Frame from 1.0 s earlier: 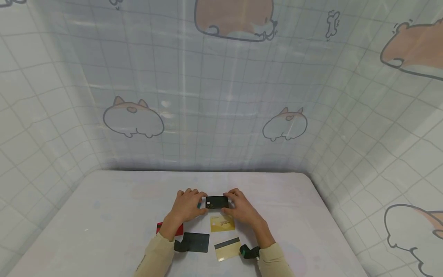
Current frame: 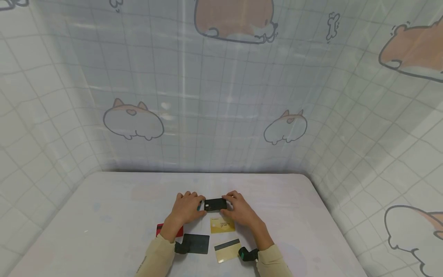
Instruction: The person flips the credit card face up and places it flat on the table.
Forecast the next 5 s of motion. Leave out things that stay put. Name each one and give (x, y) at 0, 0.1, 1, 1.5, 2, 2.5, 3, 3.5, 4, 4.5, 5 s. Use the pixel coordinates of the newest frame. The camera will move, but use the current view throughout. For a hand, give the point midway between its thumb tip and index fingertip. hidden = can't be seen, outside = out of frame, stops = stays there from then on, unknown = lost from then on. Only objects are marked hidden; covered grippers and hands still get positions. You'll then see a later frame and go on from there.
left hand: (199, 209) (198, 209) (199, 213) (199, 215) (198, 214) (196, 207) (196, 200) (196, 193) (192, 199) (182, 224) (179, 249)
right hand: (215, 205) (215, 205) (217, 209) (217, 212) (217, 211) (213, 205) (210, 200) (211, 194) (207, 206) (199, 234) (190, 253)

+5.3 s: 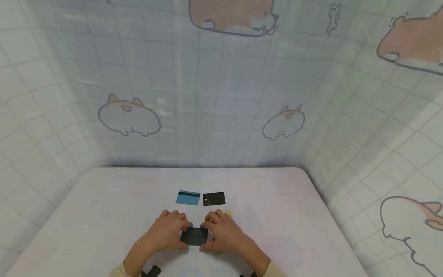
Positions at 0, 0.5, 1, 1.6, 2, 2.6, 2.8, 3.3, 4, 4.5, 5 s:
dark gray VIP card: (194, 236) (194, 236) (194, 242) (195, 240) (196, 238) (197, 236) (198, 234) (199, 230) stops
right hand: (193, 242) (193, 239) (194, 245) (194, 244) (194, 241) (196, 240) (196, 238) (197, 234) (194, 230) stops

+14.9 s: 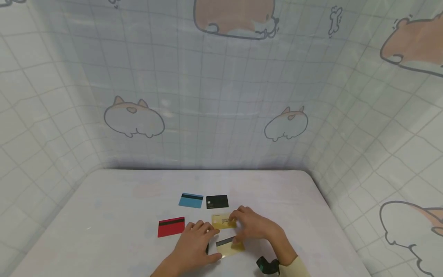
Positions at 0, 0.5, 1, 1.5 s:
right hand: (225, 235) (228, 244) (229, 246) (229, 248)

